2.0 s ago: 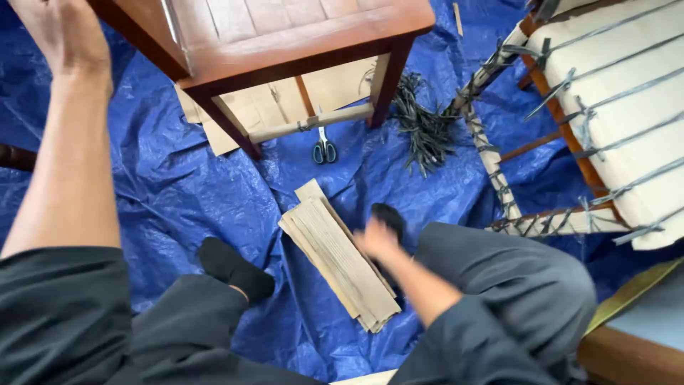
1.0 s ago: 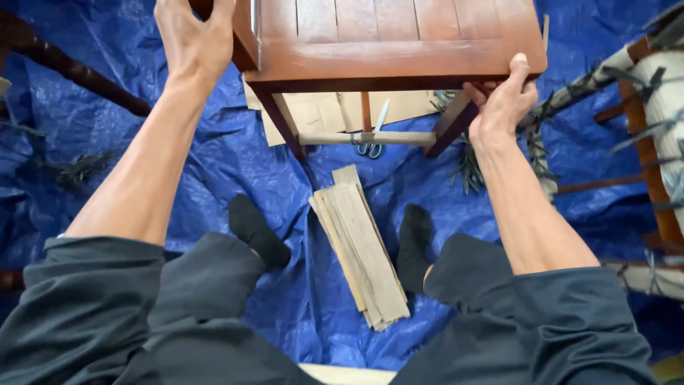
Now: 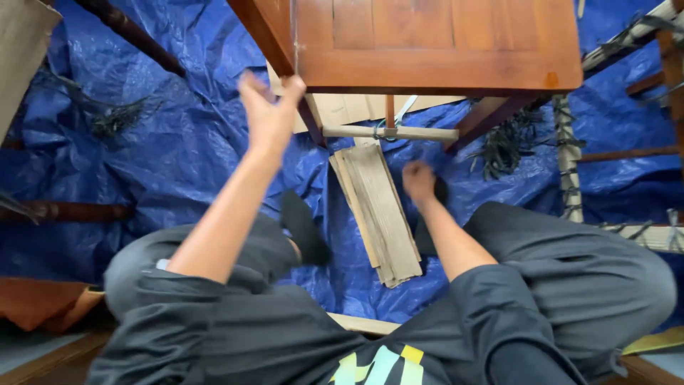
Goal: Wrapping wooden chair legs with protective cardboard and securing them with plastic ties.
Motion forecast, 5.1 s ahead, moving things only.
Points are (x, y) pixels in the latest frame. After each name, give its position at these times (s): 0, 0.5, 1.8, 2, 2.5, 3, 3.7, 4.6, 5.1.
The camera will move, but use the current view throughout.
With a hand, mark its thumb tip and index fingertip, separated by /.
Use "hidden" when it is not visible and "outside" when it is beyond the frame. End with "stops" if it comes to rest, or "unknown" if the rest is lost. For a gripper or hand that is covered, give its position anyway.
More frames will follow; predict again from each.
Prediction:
corrugated cardboard strip: (382, 214) (382, 214) (378, 198) (378, 201) (362, 208) (363, 208) (369, 216) (370, 178) (460, 169)
stack of cardboard strips: (375, 216) (375, 216) (396, 221) (394, 222) (383, 217) (385, 215) (386, 216) (383, 228) (383, 228)
left hand: (303, 84)/(254, 67) (368, 202)/(358, 191) (374, 198)/(367, 191) (374, 198)/(368, 195) (349, 196)/(344, 188) (348, 196)/(345, 189) (355, 208)/(352, 200) (381, 203)/(368, 174) (451, 169)/(446, 159)
right hand: (417, 167)/(413, 171) (406, 208)/(410, 204) (394, 204)/(394, 208) (394, 203)/(393, 201) (396, 203)/(396, 199) (391, 203)/(393, 201) (400, 207)/(406, 201) (377, 183)/(381, 172) (489, 171)/(484, 162)

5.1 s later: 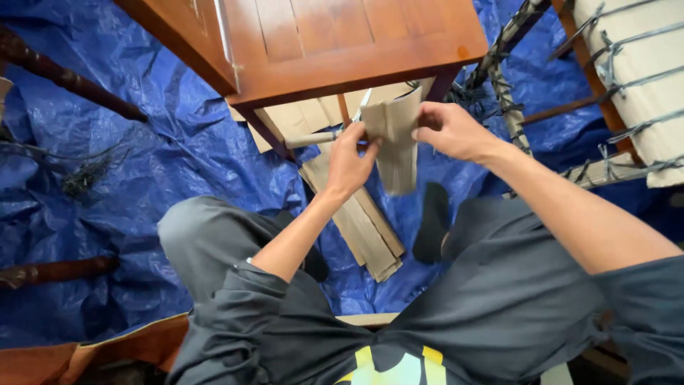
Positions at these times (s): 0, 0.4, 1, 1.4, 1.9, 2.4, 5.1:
varnished wooden chair: (342, 48) (332, 47) (326, 38) (322, 86) stops
corrugated cardboard strip: (395, 139) (429, 141) (435, 103) (437, 102) (442, 99) (438, 99) hidden
left hand: (378, 138)/(372, 131) (381, 100)/(386, 74) (400, 82)/(406, 48) (429, 127)/(440, 104) (439, 122)/(442, 82) (437, 116)/(441, 80) unknown
right hand: (413, 132)/(407, 126) (445, 136)/(443, 130) (449, 102)/(444, 95) (454, 85)/(453, 78) (456, 87)/(463, 83) (443, 92)/(455, 73) (425, 177)/(423, 167)

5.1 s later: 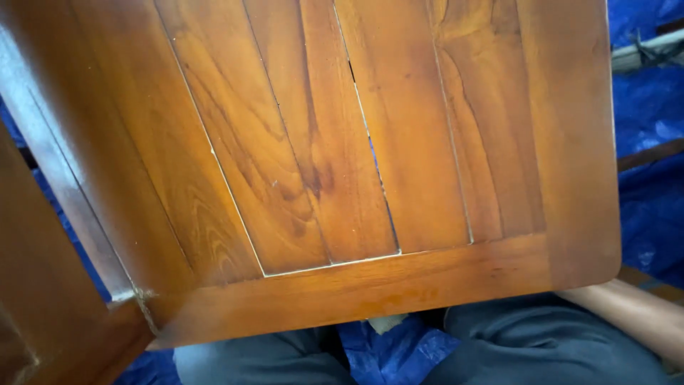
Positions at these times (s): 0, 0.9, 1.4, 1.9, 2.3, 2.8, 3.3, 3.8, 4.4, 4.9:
corrugated cardboard strip: hidden hidden (528, 223) (529, 244) (507, 247) (516, 240) (518, 223) (516, 218) (511, 219) (513, 203)
bundle of dark plastic ties: (517, 130) (517, 130) (517, 130) (517, 130) (481, 196) (535, 291) stops
right hand: (461, 208)/(460, 196) (472, 169)/(472, 155) (500, 221)/(516, 194) (544, 158)/(560, 126) (472, 144)/(478, 125) (481, 224)/(519, 195) (504, 192)/(527, 161) outside outside outside

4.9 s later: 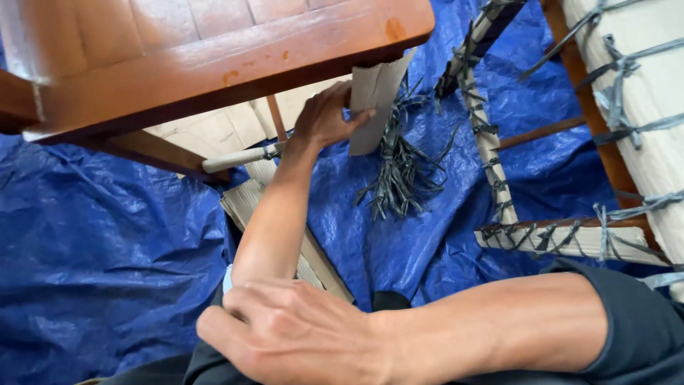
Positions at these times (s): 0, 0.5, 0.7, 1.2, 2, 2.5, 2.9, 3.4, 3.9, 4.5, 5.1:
bundle of dark plastic ties: (398, 163) (398, 163) (398, 163) (398, 163) (374, 152) (365, 163) (362, 161) (391, 150) (387, 161) stops
left hand: (373, 111)/(355, 86) (370, 123)/(361, 118) (370, 119)/(356, 111) (369, 95)/(353, 91) (368, 95)/(356, 108) (369, 124)/(377, 107) (369, 118)/(370, 116) (366, 114)/(369, 110) (372, 113)/(367, 108) (378, 84)/(356, 73) (351, 76)/(347, 71)
right hand: (240, 337)/(231, 322) (317, 325)/(288, 322) (376, 171)/(374, 174) (393, 140)/(401, 143) (394, 123)/(396, 124) (375, 128)/(379, 124) (373, 137)/(379, 134) (401, 159)/(404, 159) (389, 124)/(385, 128) (404, 72)/(403, 63) (372, 80)/(378, 68)

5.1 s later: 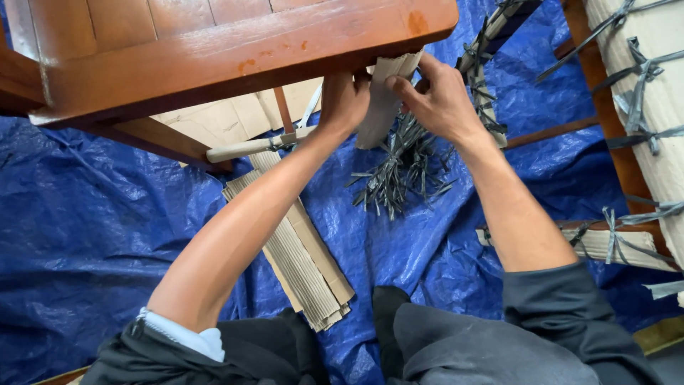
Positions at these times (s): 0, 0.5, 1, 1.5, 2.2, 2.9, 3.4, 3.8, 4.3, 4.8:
corrugated cardboard strip: (381, 99) (384, 101) (383, 105) (384, 105) (388, 117) (386, 112) (397, 110) (401, 103) (412, 94) (412, 94)
bundle of dark plastic ties: (402, 164) (402, 164) (402, 164) (402, 164) (402, 164) (402, 164) (402, 164) (402, 164) (414, 150) (428, 163)
dark plastic tie: hidden hidden hidden hidden (384, 86) (365, 212) (356, 271) stops
left hand: (367, 74)/(362, 69) (375, 72)/(381, 62) (371, 76)/(378, 64) (367, 68)/(371, 61) (371, 94)/(360, 98) (382, 96)/(363, 73) (388, 96)/(369, 83) (385, 99)/(362, 83) (382, 128)/(367, 128) (411, 146)/(398, 134)
right hand: (391, 81)/(397, 68) (392, 85)/(399, 72) (395, 88)/(399, 76) (392, 89)/(409, 59) (391, 91)/(413, 92) (410, 98)/(419, 106) (387, 203)/(391, 210) (403, 154)/(410, 161) (400, 161)/(403, 161) (408, 199)/(411, 187)

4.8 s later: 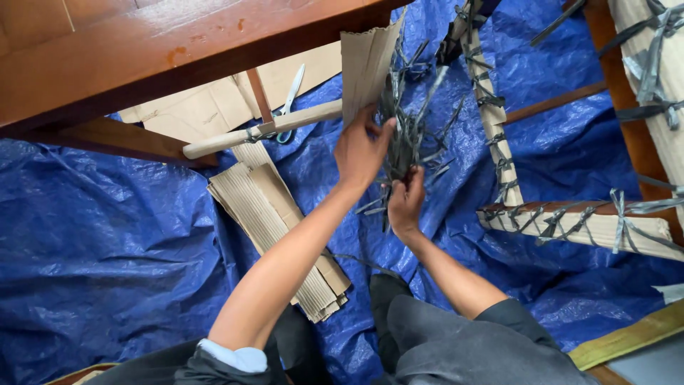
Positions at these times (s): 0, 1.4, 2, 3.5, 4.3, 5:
bundle of dark plastic ties: (402, 144) (424, 180) stops
left hand: (394, 123)/(379, 110) (388, 75)/(388, 68) (395, 92)/(388, 81) (401, 132)/(393, 118) (389, 127)/(384, 128) (387, 126)/(382, 129)
right hand: (398, 180)/(401, 167) (406, 129)/(405, 116) (403, 134)/(404, 130) (406, 118)/(414, 114) (399, 125)/(400, 125) (397, 124)/(399, 129)

